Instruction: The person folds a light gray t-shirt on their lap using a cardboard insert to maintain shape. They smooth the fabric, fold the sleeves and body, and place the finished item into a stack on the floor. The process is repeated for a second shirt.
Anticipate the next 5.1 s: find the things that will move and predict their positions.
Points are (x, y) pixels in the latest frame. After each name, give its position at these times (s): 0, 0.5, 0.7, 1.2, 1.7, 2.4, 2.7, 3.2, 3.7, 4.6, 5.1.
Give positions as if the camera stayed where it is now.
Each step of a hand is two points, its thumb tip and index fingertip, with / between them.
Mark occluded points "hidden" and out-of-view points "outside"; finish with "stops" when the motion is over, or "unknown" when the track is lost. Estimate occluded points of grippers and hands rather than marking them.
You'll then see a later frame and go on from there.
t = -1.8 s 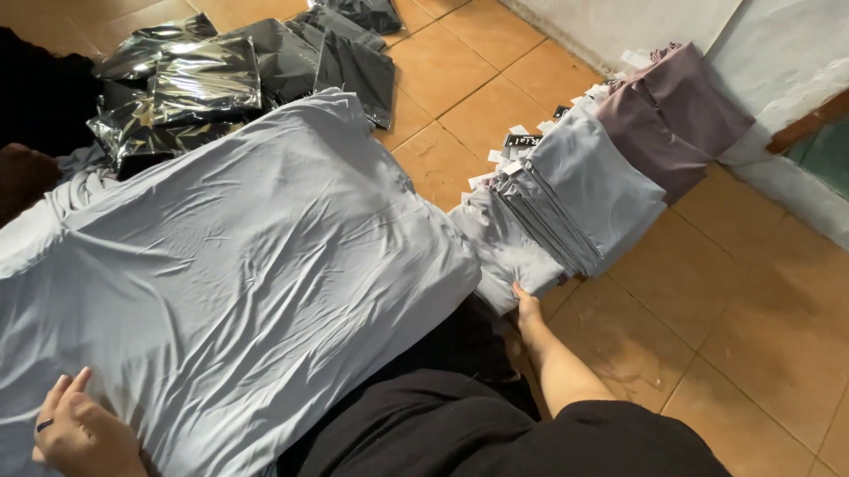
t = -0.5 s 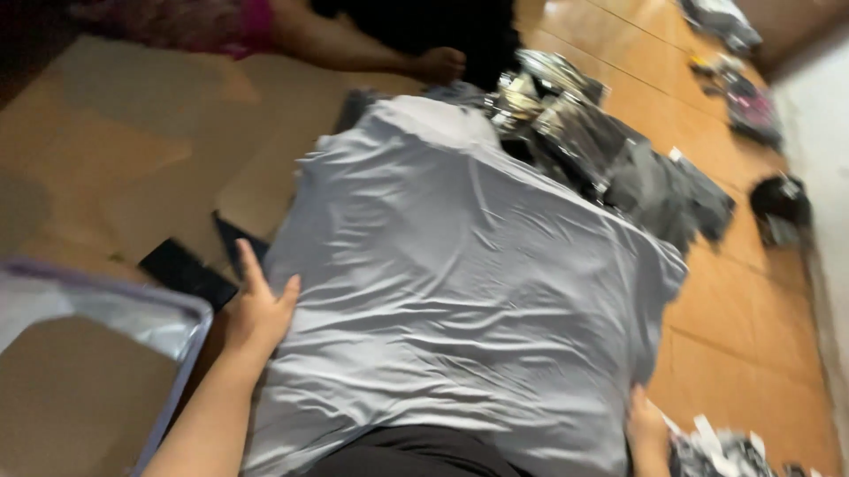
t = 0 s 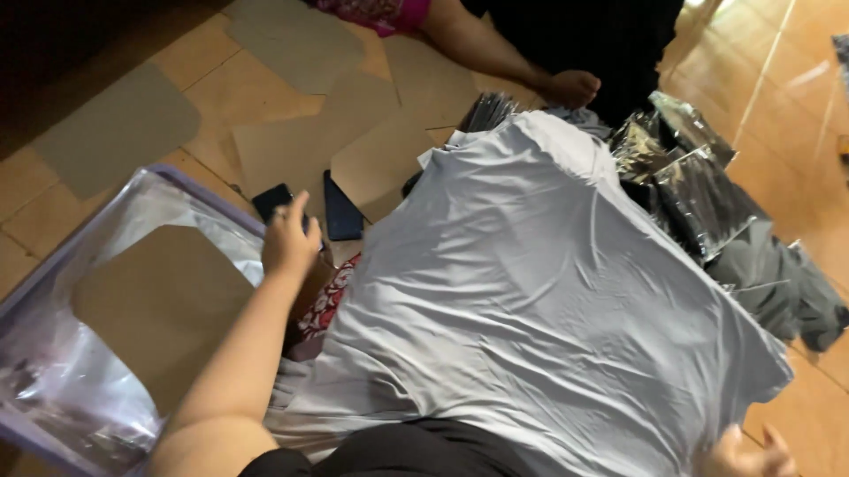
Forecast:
light gray long-sleeved shirt: (531, 305) (531, 305) (531, 305) (531, 305) (531, 305) (531, 305) (531, 305) (531, 305) (531, 305) (549, 331) (545, 332)
brown cardboard insert: (162, 305) (162, 305) (162, 305) (162, 285) (180, 281) (180, 284) (175, 281) (360, 151) (582, 242) (469, 247) (539, 256)
left hand: (312, 220)/(306, 193) (221, 195)/(217, 167) (152, 262)/(84, 260) (160, 317)/(74, 352) (171, 312)/(121, 345) (116, 323)/(124, 321) (95, 315)/(111, 324) (250, 257)/(259, 255) (384, 260)/(373, 224) (352, 345)/(351, 334) (342, 391)/(322, 378)
right hand: (731, 429)/(766, 431) (689, 390)/(708, 383) (683, 383)/(704, 377) (672, 379)/(692, 371) (680, 385)/(697, 376) (689, 389)/(707, 379) (693, 392)/(711, 382) (607, 376)/(669, 337) (662, 355)/(672, 342) (473, 341)/(459, 326) (417, 419)/(421, 372)

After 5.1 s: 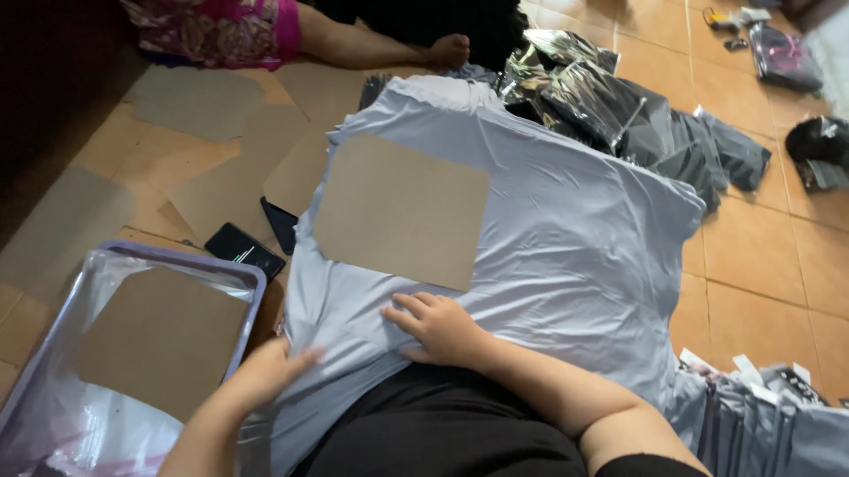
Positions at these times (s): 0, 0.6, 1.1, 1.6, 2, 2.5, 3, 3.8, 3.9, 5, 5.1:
light gray long-sleeved shirt: (494, 252) (486, 253) (480, 251) (494, 242) (488, 232) (472, 231) (477, 229) (471, 225) (473, 227) (483, 253) (491, 253)
left hand: (323, 351)/(309, 354) (249, 444)/(245, 446) (197, 325)/(212, 286) (378, 83)/(384, 101) (357, 186)/(351, 160) (330, 183)/(319, 192) (376, 272)/(393, 230) (363, 261)/(390, 225) (361, 261)/(389, 226) (395, 241)/(377, 175) (387, 242)/(372, 173)
right hand: (398, 353)/(385, 311) (402, 346)/(385, 310) (615, 370)/(599, 345) (696, 302)/(689, 302) (666, 296)/(656, 299) (662, 292)/(656, 297) (604, 319)/(615, 284) (654, 346)/(634, 309) (661, 350)/(638, 313) (431, 179)/(423, 172) (435, 144)/(434, 139)

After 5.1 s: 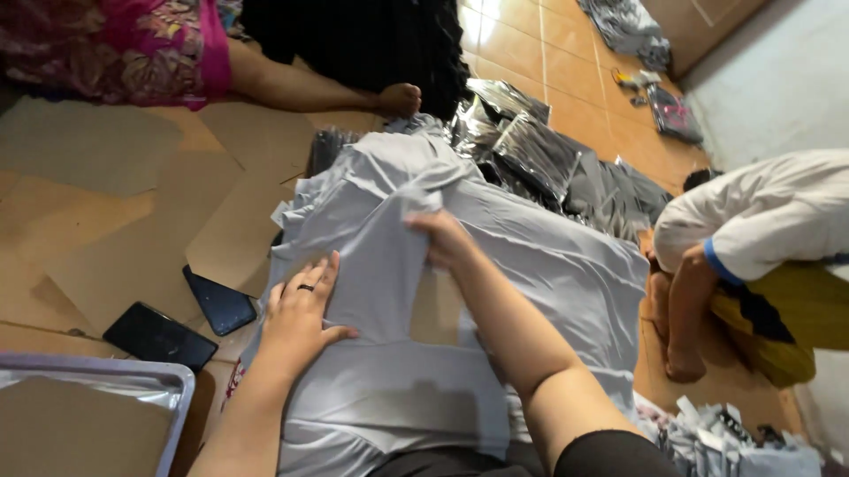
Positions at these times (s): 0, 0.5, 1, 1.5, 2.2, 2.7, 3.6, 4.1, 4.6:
light gray long-sleeved shirt: (458, 318) (421, 314) (446, 309) (444, 299) (450, 294) (440, 296) (441, 290) (443, 293) (449, 287)
left hand: (355, 332)/(336, 255) (338, 304)/(330, 276) (313, 293)/(322, 292) (315, 308)/(331, 306) (423, 303)/(414, 268) (424, 300)/(433, 270) stops
right hand: (405, 219)/(404, 212) (578, 59)/(577, 47) (635, 150)/(626, 148) (616, 367)/(596, 368) (453, 268)/(458, 267) (453, 277)/(450, 276) (547, 317)/(558, 308) (601, 343)/(597, 320) (613, 346)/(616, 328)

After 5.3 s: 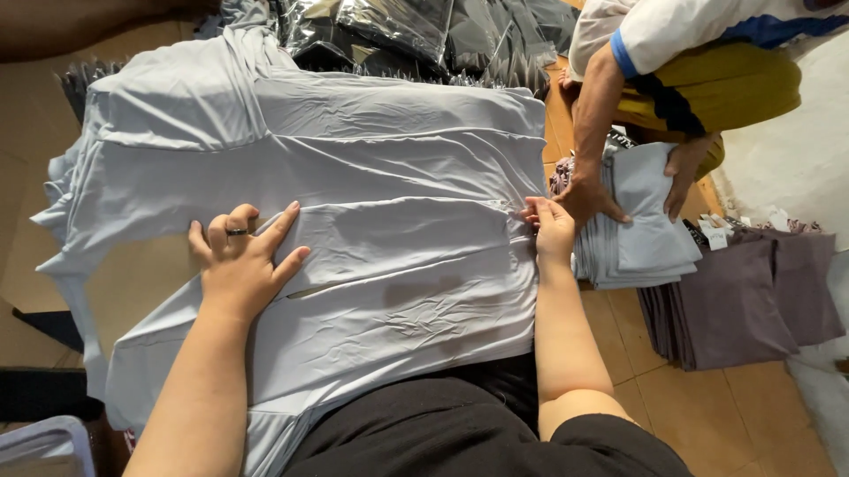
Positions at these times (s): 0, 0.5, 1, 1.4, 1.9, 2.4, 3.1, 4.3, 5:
right hand: (532, 199)/(525, 198) (512, 192)/(513, 201) (516, 191)/(515, 203) (501, 203)/(508, 194) (498, 203)/(495, 207) (546, 196)/(556, 189) (490, 208)/(511, 180) (458, 222)/(466, 183) (473, 207)/(512, 174)

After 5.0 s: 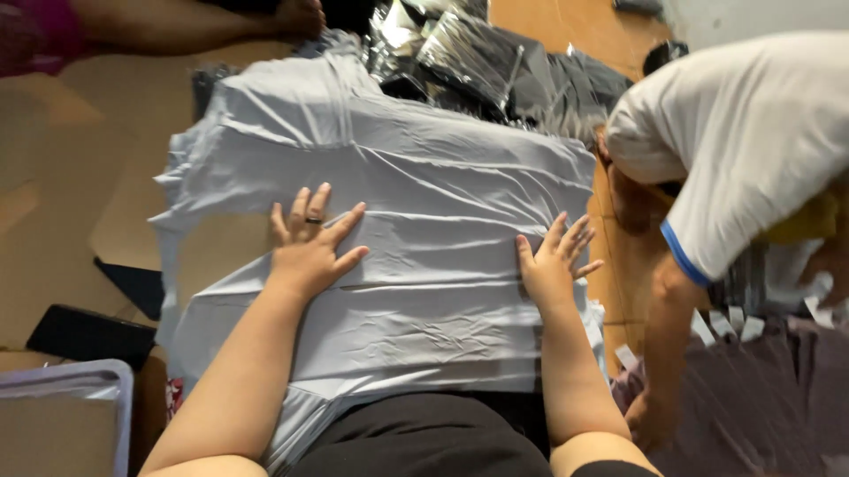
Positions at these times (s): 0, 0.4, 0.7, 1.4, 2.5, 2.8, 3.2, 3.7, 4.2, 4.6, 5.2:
light gray long-sleeved shirt: (378, 232) (381, 229) (391, 228) (395, 227) (379, 261) (380, 257) (378, 253) (371, 258) (361, 253) (353, 258) (394, 276)
left hand: (363, 250)/(361, 209) (348, 228)/(336, 185) (254, 142)/(244, 121) (270, 97)/(245, 99) (246, 294)/(212, 325) (238, 296)/(195, 331) (229, 289)/(192, 329) (230, 282)/(217, 316) (240, 278)/(237, 300) (252, 289)/(242, 286) (225, 320)/(239, 311)
right hand: (517, 237)/(558, 213) (379, 213)/(379, 209) (375, 218)/(377, 212) (375, 217)/(377, 214) (490, 228)/(474, 213) (618, 205)/(596, 212) (604, 272)/(613, 234) (565, 214)/(578, 204) (301, 132)/(322, 132) (413, 87)/(391, 82) (700, 408)/(661, 412)

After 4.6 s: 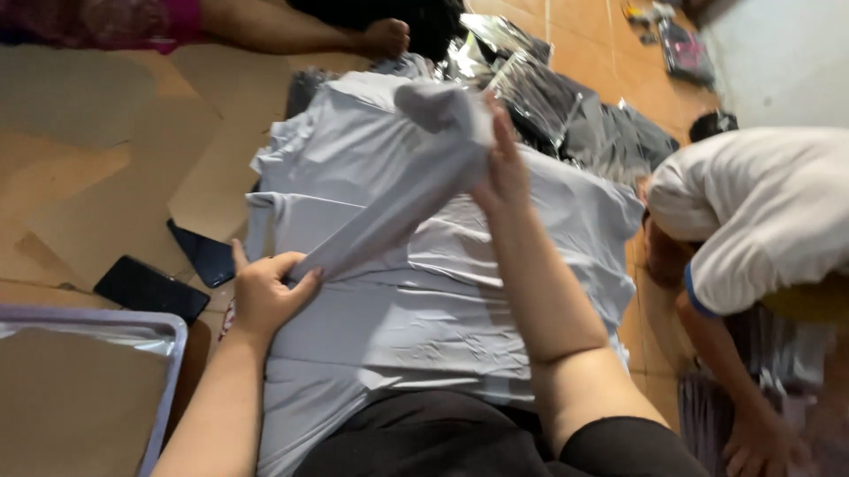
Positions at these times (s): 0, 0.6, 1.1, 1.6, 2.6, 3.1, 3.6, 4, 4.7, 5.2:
light gray long-sleeved shirt: (418, 258) (462, 280) (444, 279) (447, 275) (443, 272) (436, 272) (443, 271) (436, 273) (437, 268) (443, 270)
left hand: (322, 270)/(312, 266) (290, 295)/(302, 290) (326, 246)/(315, 245) (447, 325)/(430, 320) (432, 335)/(438, 310) (434, 336)/(456, 294) (432, 342)/(456, 293) stops
right hand: (503, 113)/(482, 106) (758, 451)/(713, 452) (624, 315)/(626, 307) (617, 313)/(614, 317) (666, 311)/(659, 322) (599, 305)/(614, 298) (553, 306)/(563, 272) (609, 299)/(618, 278) (624, 296)/(621, 285) (635, 318)/(633, 298)

